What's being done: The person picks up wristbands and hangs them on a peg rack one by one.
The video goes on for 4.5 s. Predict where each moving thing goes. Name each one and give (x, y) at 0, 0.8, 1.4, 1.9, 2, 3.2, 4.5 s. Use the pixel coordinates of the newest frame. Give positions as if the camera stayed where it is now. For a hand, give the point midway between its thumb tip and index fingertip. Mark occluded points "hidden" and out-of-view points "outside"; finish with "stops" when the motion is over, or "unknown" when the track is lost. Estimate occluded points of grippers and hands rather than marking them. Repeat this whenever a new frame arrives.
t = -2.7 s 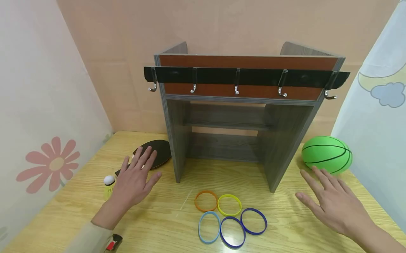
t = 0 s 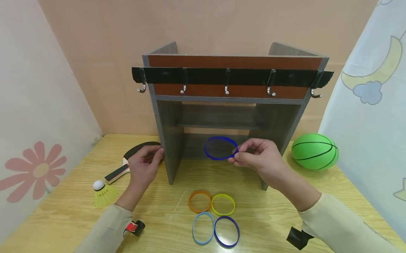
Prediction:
dark blue wristband: (221, 148) (161, 112) (150, 101) (149, 104) stops
right hand: (241, 158) (183, 121) (168, 112) (173, 116) (176, 119) (230, 194) (235, 204)

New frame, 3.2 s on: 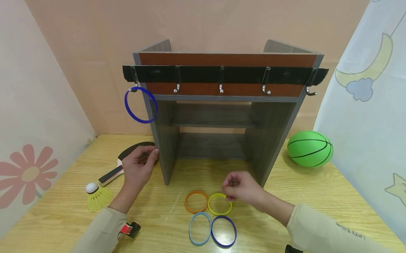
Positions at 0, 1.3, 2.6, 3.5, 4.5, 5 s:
yellow wristband: (219, 204) (220, 204) (227, 200) (228, 172) (214, 137) (190, 118)
right hand: (226, 193) (231, 204) (244, 200) (247, 181) (233, 150) (211, 131)

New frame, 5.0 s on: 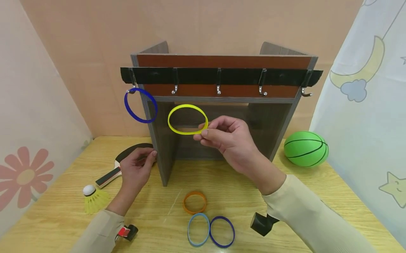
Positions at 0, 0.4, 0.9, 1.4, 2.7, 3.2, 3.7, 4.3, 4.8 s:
yellow wristband: (188, 119) (178, 100) (176, 102) (177, 107) stops
right hand: (208, 132) (198, 115) (194, 113) (195, 119) (231, 217) (232, 224) (231, 226) (231, 226) (235, 225)

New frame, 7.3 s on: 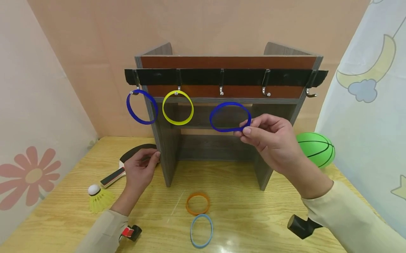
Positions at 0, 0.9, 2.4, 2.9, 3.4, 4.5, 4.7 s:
dark blue wristband: (230, 117) (222, 106) stops
light blue wristband: (202, 231) (202, 231) (202, 231) (202, 231) (202, 231) (206, 233) (212, 232)
right hand: (251, 130) (237, 121) (217, 211) (218, 227) (214, 229) (219, 229) (224, 229)

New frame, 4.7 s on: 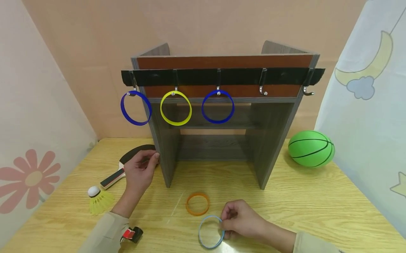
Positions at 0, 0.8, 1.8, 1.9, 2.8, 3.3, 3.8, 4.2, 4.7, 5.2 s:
light blue wristband: (211, 232) (232, 207) (259, 136) (264, 129) (264, 102) (260, 106) stops
right hand: (224, 229) (251, 208) (282, 147) (285, 141) (283, 114) (276, 119) (253, 147) (228, 180) (214, 204) (209, 205)

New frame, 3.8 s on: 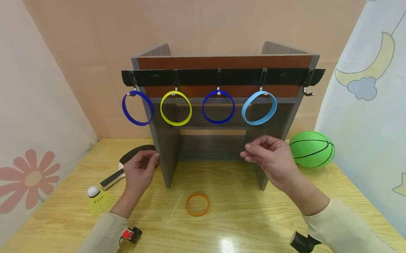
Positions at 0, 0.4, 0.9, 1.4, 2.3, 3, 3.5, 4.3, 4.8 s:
orange wristband: (198, 204) (198, 204) (198, 204) (198, 204) (199, 206) (215, 213) (240, 183) (295, 132) (312, 107)
right hand: (253, 148) (228, 180) (214, 205) (209, 206) (212, 208) (230, 215) (262, 190) (317, 147) (329, 127)

